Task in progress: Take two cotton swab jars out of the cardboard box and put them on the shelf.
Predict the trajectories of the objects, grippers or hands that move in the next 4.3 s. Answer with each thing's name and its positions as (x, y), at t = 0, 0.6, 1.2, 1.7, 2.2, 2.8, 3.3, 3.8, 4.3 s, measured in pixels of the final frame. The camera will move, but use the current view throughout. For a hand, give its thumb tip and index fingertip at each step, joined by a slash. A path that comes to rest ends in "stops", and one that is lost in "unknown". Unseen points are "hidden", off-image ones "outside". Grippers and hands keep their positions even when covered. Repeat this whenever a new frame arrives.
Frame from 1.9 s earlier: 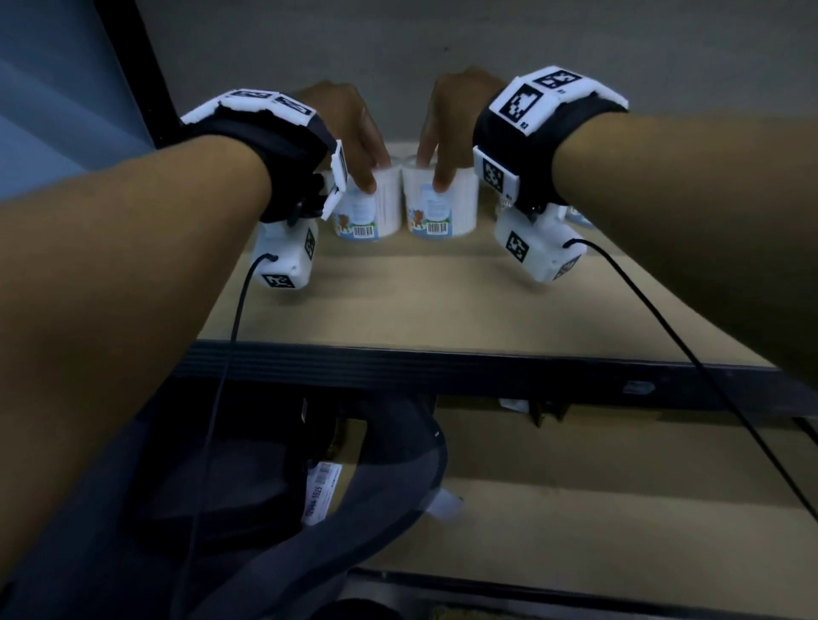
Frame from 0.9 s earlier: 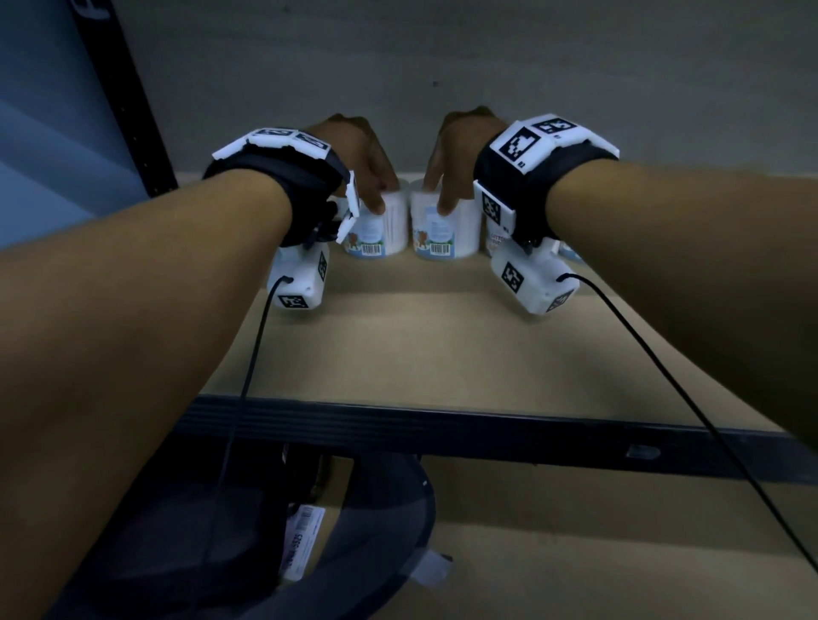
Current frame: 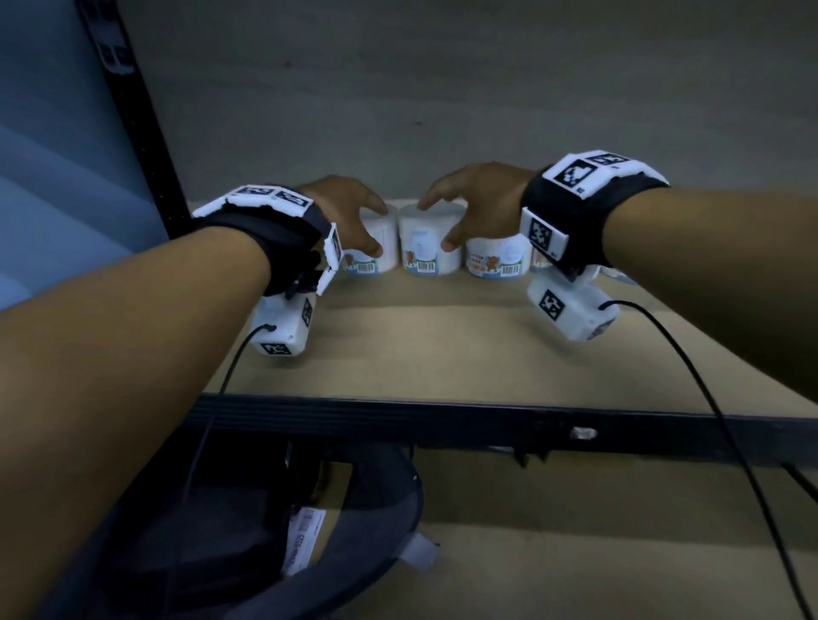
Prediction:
left hand: (384, 246)/(387, 203) (510, 341)/(499, 320) outside outside outside outside outside outside outside
right hand: (442, 243)/(422, 201) (563, 322)/(547, 297) (760, 619)/(746, 602) outside outside outside outside outside outside

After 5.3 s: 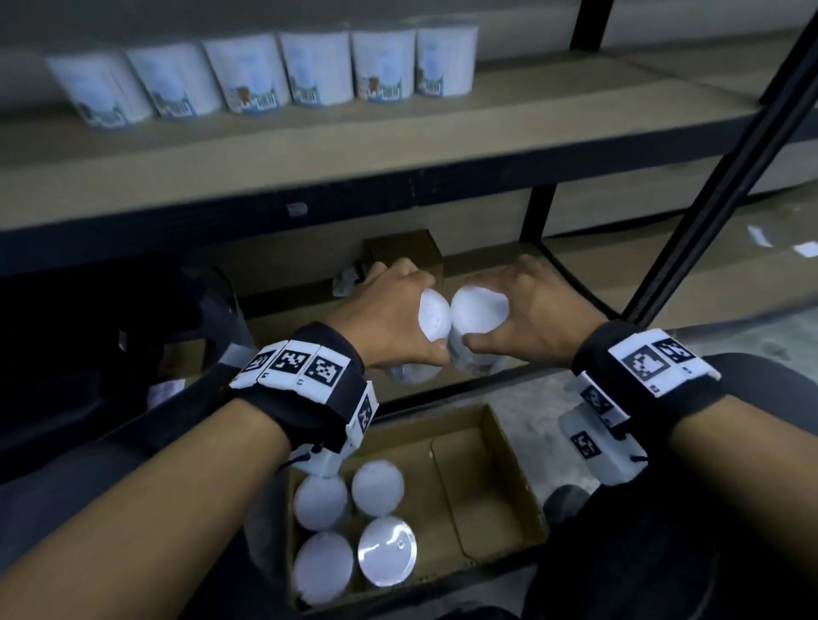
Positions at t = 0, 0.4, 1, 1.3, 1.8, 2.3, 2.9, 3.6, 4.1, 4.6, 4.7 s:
white cotton swab jar: (424, 332) (425, 242) (410, 99) (399, 102) (398, 109) (398, 110) (398, 107) (402, 102) (404, 96) stops
white cotton swab jar: (481, 326) (507, 233) (511, 85) (492, 91) (488, 99) (487, 97) (488, 97) (483, 94) (474, 89) (470, 83) (470, 84)
left hand: (449, 354)/(432, 291) (458, 256)/(447, 187) (466, 64)/(445, 4) (445, 67)/(426, 20) (443, 65)/(429, 52) (440, 60)/(430, 46) (411, 80)/(425, 56) (415, 70)/(429, 47) (414, 66)/(428, 43) (412, 61)/(424, 40) (411, 59)/(424, 38)
right hand: (460, 342)/(465, 293) (478, 220)/(485, 183) (475, 27)/(492, 17) (446, 37)/(477, 44) (446, 42)/(479, 52) (456, 21)/(479, 41) (505, 56)/(469, 50) (491, 63)/(468, 44) (486, 58)/(460, 43) (483, 52)/(459, 38) (484, 51)/(458, 37)

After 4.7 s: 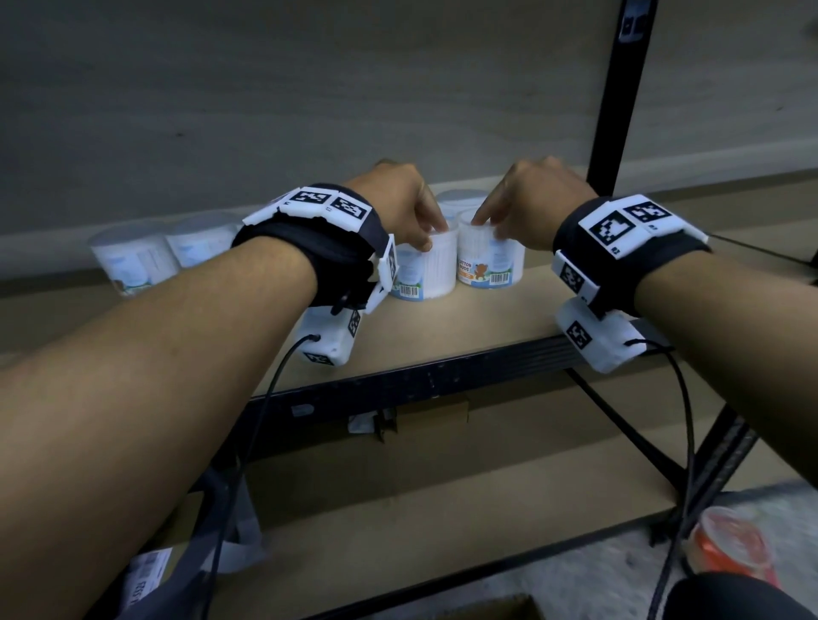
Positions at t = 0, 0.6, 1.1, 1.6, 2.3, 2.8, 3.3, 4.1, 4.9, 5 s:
left hand: (430, 242)/(442, 221) (430, 237)/(440, 218) (426, 236)/(439, 215) (443, 284)/(443, 226) (451, 458)/(436, 432) outside/(398, 565) outside outside outside outside
right hand: (503, 230)/(476, 218) (504, 227)/(478, 215) (506, 222)/(476, 212) (502, 279)/(490, 230) (501, 430)/(500, 387) (443, 599)/(439, 536) outside outside outside outside

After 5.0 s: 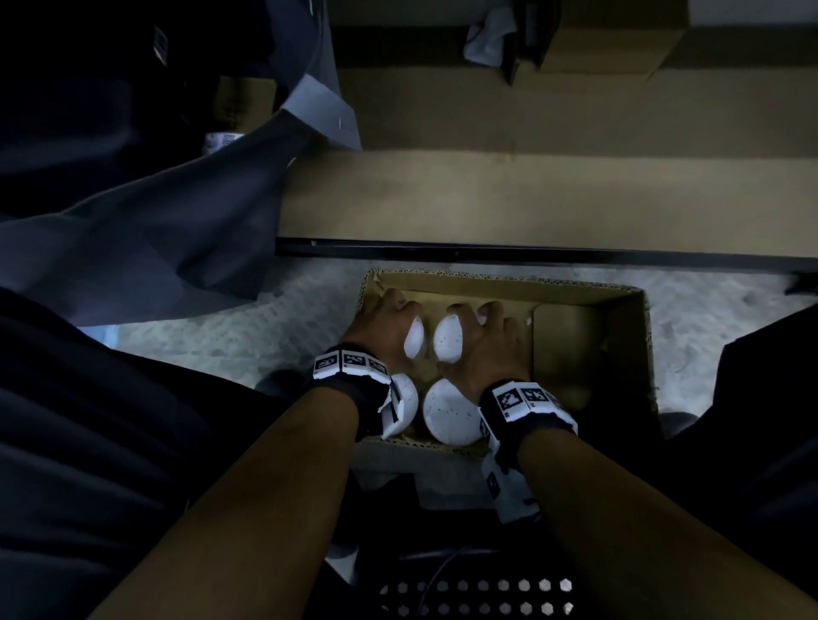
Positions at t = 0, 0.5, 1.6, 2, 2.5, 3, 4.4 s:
white cotton swab jar: (409, 336) (433, 331) hidden hidden hidden hidden hidden
white cotton swab jar: (452, 339) (476, 322) hidden hidden hidden hidden hidden
left hand: (420, 358)/(415, 324) (435, 350)/(437, 292) unknown
right hand: (441, 363)/(454, 311) (454, 346)/(477, 289) outside unknown

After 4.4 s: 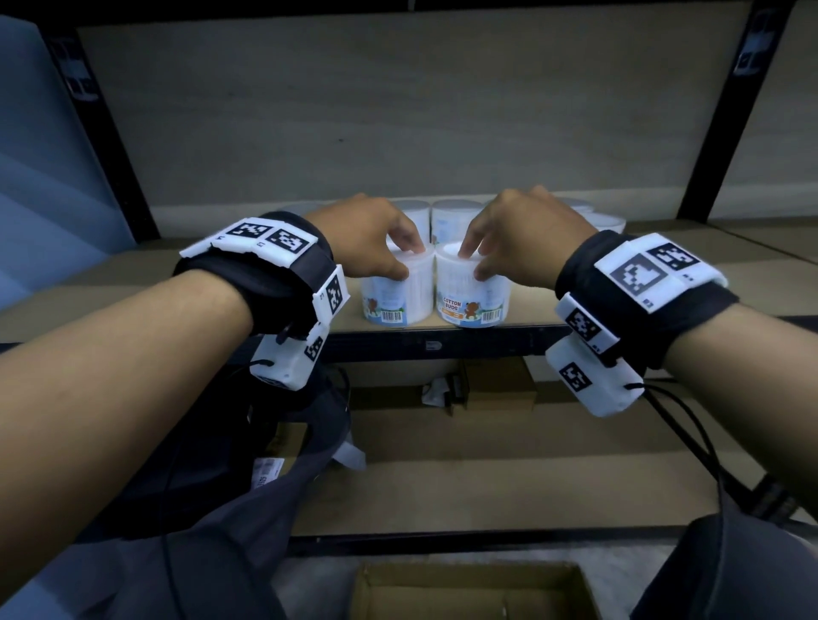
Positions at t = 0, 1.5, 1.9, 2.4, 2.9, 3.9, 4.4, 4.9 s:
white cotton swab jar: (397, 286) (399, 258) (400, 255) (402, 252) stops
white cotton swab jar: (473, 286) (458, 255) (458, 252) (458, 250) stops
left hand: (406, 269)/(421, 247) (401, 241)/(415, 225) (403, 240)/(416, 222) (405, 237)/(418, 219) (406, 234)/(418, 216) (429, 466)/(434, 470) unknown
right hand: (471, 277)/(464, 259) (458, 245)/(448, 227) (460, 243)/(449, 227) (460, 241)/(446, 227) (468, 232)/(447, 224) (452, 433)/(466, 430) unknown

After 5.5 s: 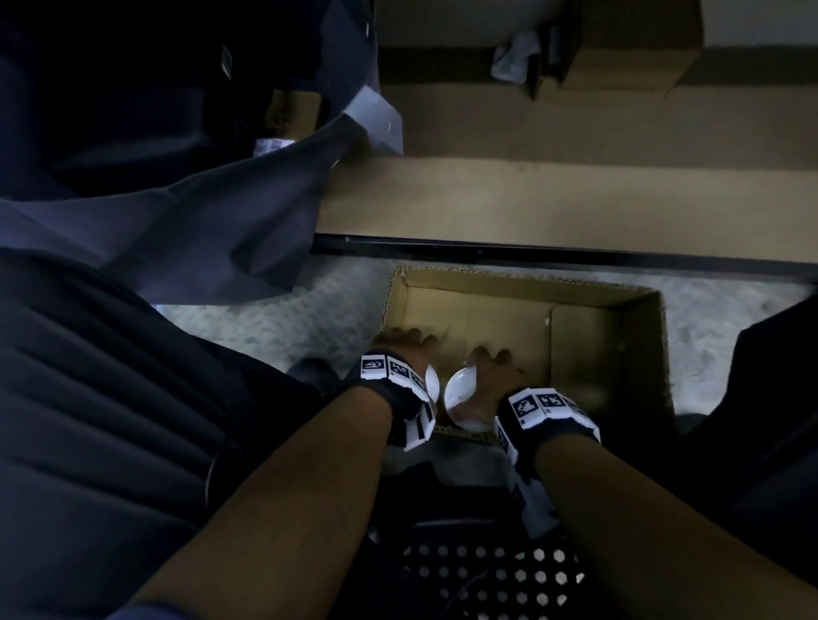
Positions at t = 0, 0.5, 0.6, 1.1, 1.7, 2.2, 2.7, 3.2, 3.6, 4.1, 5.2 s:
white cotton swab jar: (426, 386) (429, 385) (430, 385) (433, 377) (436, 334) (427, 262) (403, 162) outside hidden hidden hidden
white cotton swab jar: (465, 395) (461, 392) (461, 392) (466, 382) (477, 338) (481, 266) (484, 162) hidden hidden hidden hidden
left hand: (432, 394)/(433, 342) (437, 380)/(437, 339) (437, 377)/(434, 344) (440, 379)/(439, 334) (440, 366)/(441, 278) (435, 313)/(428, 229) (416, 237)/(405, 122) outside unknown
right hand: (452, 409)/(475, 362) (452, 385)/(476, 350) (454, 398)/(478, 350) (441, 391)/(477, 353) (460, 357)/(501, 284) (456, 304)/(492, 229) (436, 240)/(474, 118) outside unknown

